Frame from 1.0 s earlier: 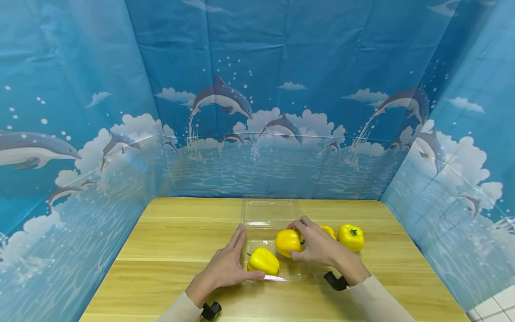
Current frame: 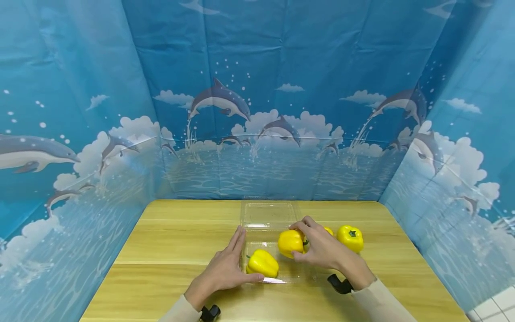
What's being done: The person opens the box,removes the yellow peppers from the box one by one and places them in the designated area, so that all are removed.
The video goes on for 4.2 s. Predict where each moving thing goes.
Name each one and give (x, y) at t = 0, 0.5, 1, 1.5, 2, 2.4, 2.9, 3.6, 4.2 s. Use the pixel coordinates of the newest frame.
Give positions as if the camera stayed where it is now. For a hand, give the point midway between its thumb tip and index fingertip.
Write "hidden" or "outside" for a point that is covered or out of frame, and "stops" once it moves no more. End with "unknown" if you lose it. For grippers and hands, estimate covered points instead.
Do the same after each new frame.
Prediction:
yellow bell pepper: (291, 244) (293, 242) (295, 243) (298, 243) (300, 243) (303, 242) (305, 242) (310, 242) (313, 243)
right hand: (298, 241) (301, 239) (303, 240) (306, 240) (309, 240) (311, 240) (313, 240) (317, 240) (319, 240)

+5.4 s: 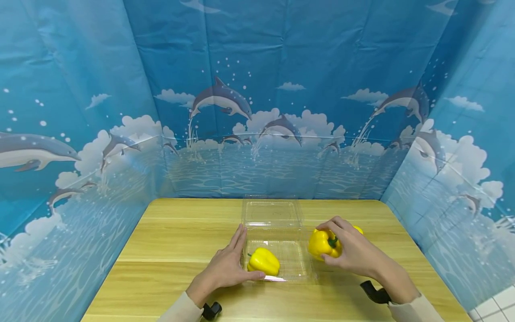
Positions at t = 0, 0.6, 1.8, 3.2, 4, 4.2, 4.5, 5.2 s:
yellow bell pepper: (323, 246) (328, 249) (331, 256) (332, 264) stops
right hand: (326, 243) (329, 246) (332, 256) (332, 266) stops

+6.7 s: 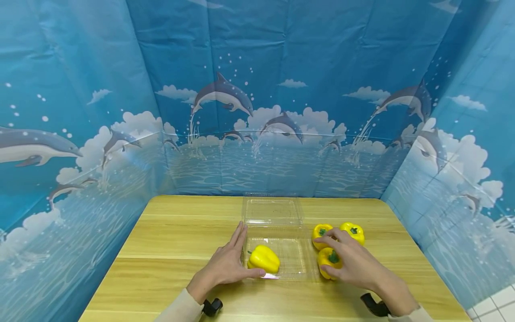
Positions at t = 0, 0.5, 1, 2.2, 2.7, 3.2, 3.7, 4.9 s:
right hand: (324, 255) (317, 250) (305, 249) (288, 249) (279, 248) (271, 247) (263, 248) (260, 259)

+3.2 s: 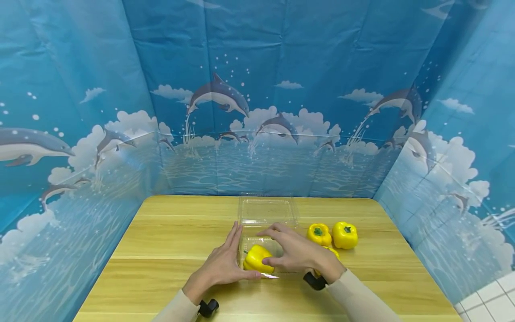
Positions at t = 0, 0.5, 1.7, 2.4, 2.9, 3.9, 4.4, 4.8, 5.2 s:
yellow bell pepper: (259, 259) (259, 259) (259, 260) (259, 259) (259, 258) (263, 256) (266, 254) (271, 249) (276, 244)
right hand: (267, 247) (259, 248) (256, 259) (256, 256) (257, 254) (265, 252) (269, 250) (275, 246) (283, 243)

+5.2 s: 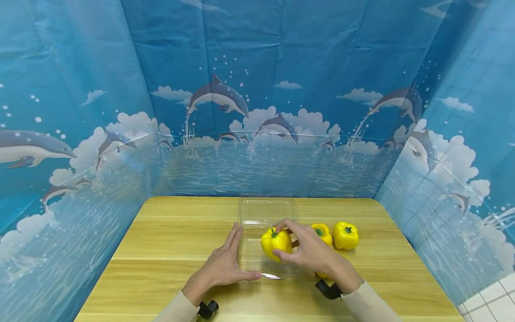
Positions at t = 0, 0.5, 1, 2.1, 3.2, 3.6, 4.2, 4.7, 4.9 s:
yellow bell pepper: (276, 244) (284, 240) (290, 238) (309, 237) (328, 236) (336, 236) (349, 237) (357, 240) (359, 242)
right hand: (282, 243) (291, 240) (295, 233) (311, 232) (331, 230) (338, 230) (350, 230) (359, 233) (361, 235)

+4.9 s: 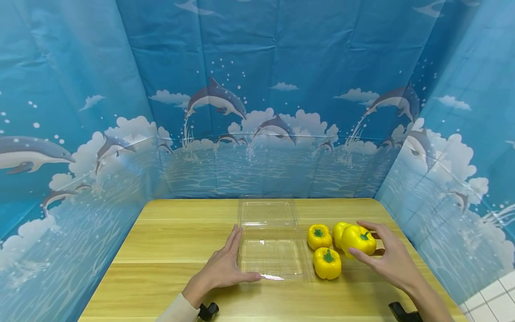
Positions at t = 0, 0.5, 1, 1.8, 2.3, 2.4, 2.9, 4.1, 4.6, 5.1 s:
yellow bell pepper: (358, 242) (362, 249) (361, 254) (359, 260) (358, 260) stops
right hand: (360, 234) (363, 240) (363, 246) (362, 254) (361, 255) (361, 255) (361, 255) (361, 254) (361, 251) (358, 245)

